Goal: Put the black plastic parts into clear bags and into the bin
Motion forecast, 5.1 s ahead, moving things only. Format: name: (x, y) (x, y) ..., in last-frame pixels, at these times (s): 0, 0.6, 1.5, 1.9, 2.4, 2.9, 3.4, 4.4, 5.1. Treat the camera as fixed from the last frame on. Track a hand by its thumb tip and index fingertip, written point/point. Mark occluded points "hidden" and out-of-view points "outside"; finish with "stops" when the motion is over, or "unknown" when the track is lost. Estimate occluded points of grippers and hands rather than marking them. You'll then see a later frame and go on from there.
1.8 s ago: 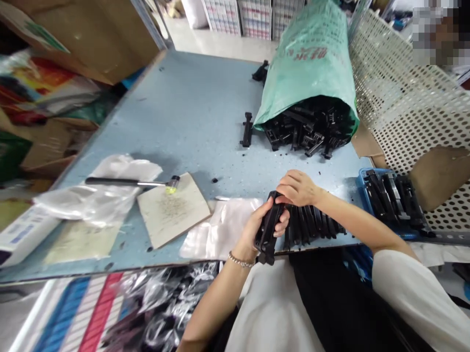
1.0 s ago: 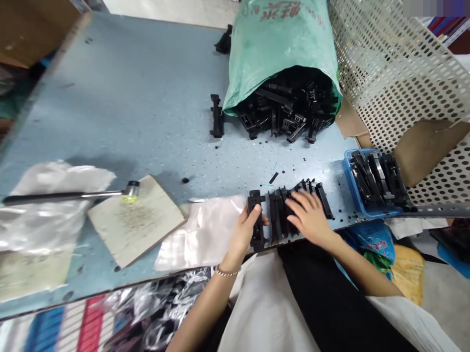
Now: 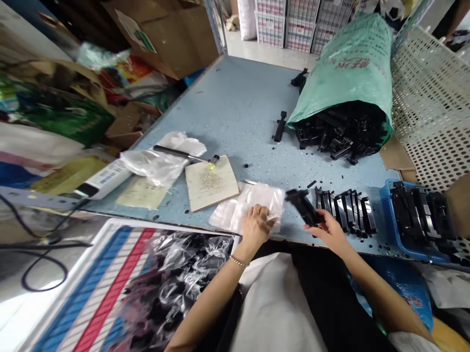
black plastic part set: (305, 208) (283, 180) (290, 191) (274, 216) hidden hidden hidden hidden hidden
black plastic part set: (323, 203) (323, 203) (323, 203) (323, 203) (323, 203) (315, 206) (303, 188) (290, 196) (291, 190)
left hand: (275, 214)/(271, 216) (267, 211)/(268, 214) (249, 214)/(256, 198) (260, 227)/(272, 208) unknown
right hand: (308, 228)/(309, 214) (288, 196)/(280, 199) (297, 204)/(288, 210) (282, 217)/(275, 232) (301, 225)/(301, 219) (319, 216)/(320, 204) (304, 199)/(304, 201) (294, 204)/(294, 208) (291, 200)/(288, 202)

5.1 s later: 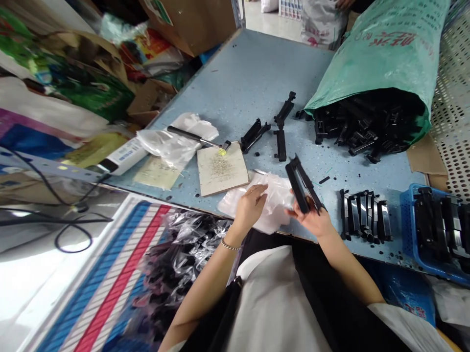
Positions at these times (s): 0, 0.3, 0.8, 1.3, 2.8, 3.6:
black plastic part set: (303, 186) (289, 208) (238, 211) (230, 208) hidden hidden
clear plastic bag: (275, 198) (273, 197) (237, 202) (227, 205) hidden hidden
black plastic part: (254, 135) (254, 135) (254, 135) (261, 137) (293, 143) (293, 143)
black plastic part: (284, 110) (284, 110) (284, 110) (281, 105) (319, 136) (319, 136)
left hand: (264, 196)/(268, 186) (266, 208)/(279, 190) (237, 231)/(244, 222) (260, 227)/(257, 221) (243, 217)/(247, 206) (264, 211)/(278, 207)
right hand: (303, 197)/(299, 199) (289, 214)/(285, 217) (277, 194)/(272, 192) (260, 134)/(269, 130) (310, 175)/(308, 167) (312, 174)/(310, 166)

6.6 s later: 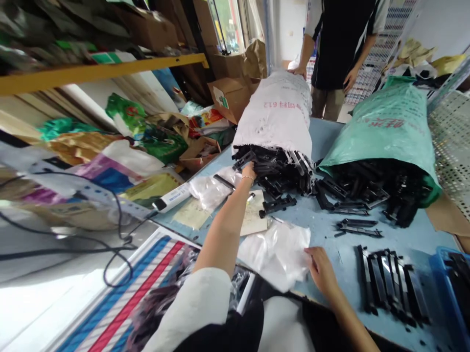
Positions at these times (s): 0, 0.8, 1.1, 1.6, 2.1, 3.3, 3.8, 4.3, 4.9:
clear plastic bag: (295, 250) (303, 255) (310, 252) (310, 243) (313, 236) (331, 250) (214, 302) hidden hidden
black plastic part set: (369, 280) (369, 280) (369, 280) (369, 280) (369, 280) (333, 259) (206, 315) hidden hidden
black plastic part set: (390, 285) (390, 285) (390, 285) (390, 285) (390, 285) (390, 285) (390, 285) (390, 285) (370, 273)
left hand: (257, 163)/(253, 161) (279, 222)/(277, 202) (303, 243)/(302, 248) (312, 249)/(309, 244) (309, 237)/(307, 239) (326, 286)/(352, 271) (217, 318)/(215, 317) (235, 268)/(226, 278) (292, 256)/(293, 257)
right hand: (311, 259)/(303, 250) (319, 252)/(314, 245) (324, 262)/(323, 248) (326, 242)/(323, 250) (325, 241)/(324, 242) (335, 268)/(332, 273) (325, 281)/(318, 274) (372, 281)/(367, 272) (368, 257)/(350, 253)

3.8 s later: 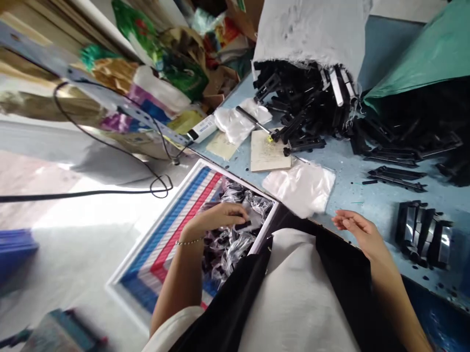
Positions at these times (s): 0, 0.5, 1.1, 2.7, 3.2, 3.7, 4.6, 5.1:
black plastic part set: (411, 228) (411, 228) (394, 225) (324, 194) hidden hidden hidden hidden
clear plastic bag: hidden hidden (312, 189) (322, 188) hidden hidden hidden hidden
black plastic part set: (438, 240) (438, 240) (438, 240) (438, 240) (438, 240) (422, 235) (352, 188) (321, 196)
left hand: (249, 222)/(247, 222) (262, 194)/(254, 200) (314, 196)/(314, 197) (316, 213)/(337, 199) unknown
right hand: (345, 220)/(338, 214) (397, 231)/(392, 223) (399, 210)/(378, 204) (327, 206)/(327, 213) (381, 222)/(374, 214) (417, 250)/(419, 248) (346, 204)/(344, 204) (321, 206)/(321, 208)

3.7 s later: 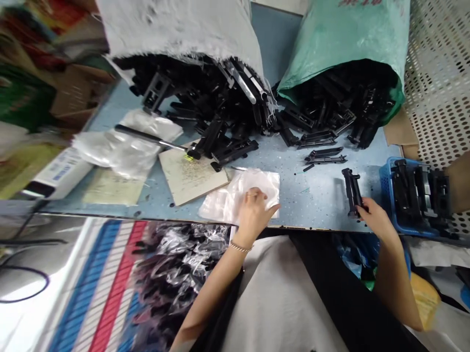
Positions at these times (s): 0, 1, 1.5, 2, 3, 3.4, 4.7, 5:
black plastic part set: (353, 193) (291, 179) (267, 198) hidden hidden hidden hidden hidden
bunch of thin black plastic strips: (325, 156) (325, 156) (325, 156) (321, 156) (461, 186) (451, 198) hidden hidden
black plastic part: hidden hidden hidden hidden (323, 142) (322, 139) (324, 181) (315, 176)
left hand: (268, 200)/(265, 201) (248, 197)/(255, 186) (269, 227)/(281, 208) unknown
right hand: (353, 207)/(354, 203) (290, 199)/(289, 198) (270, 209)/(272, 210) (324, 164)/(319, 149) (467, 184)/(460, 186) outside/(457, 187) (331, 165)/(325, 163) (304, 202)/(307, 201)

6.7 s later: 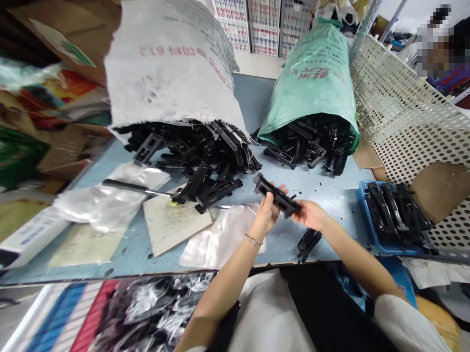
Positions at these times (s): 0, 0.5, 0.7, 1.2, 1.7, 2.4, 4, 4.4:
black plastic part: (277, 197) (297, 224) (283, 219) (273, 212) (299, 236) (304, 238) stops
black plastic part: (281, 156) (281, 156) (281, 156) (281, 156) (279, 157) (288, 230) (264, 225) (261, 228)
left hand: (269, 192)/(277, 186) (310, 231)/(296, 204) (296, 222)/(280, 197) (281, 209)/(273, 199) (299, 230)/(297, 215) (292, 213)/(292, 216) (271, 217)/(252, 208) (265, 215)/(248, 205)
right hand: (294, 196)/(289, 208) (303, 203)/(297, 187) (298, 209)/(297, 192) (282, 236)/(285, 230) (284, 163)/(285, 155) (291, 206)/(291, 198) (271, 241)/(277, 251) (268, 245)/(273, 251)

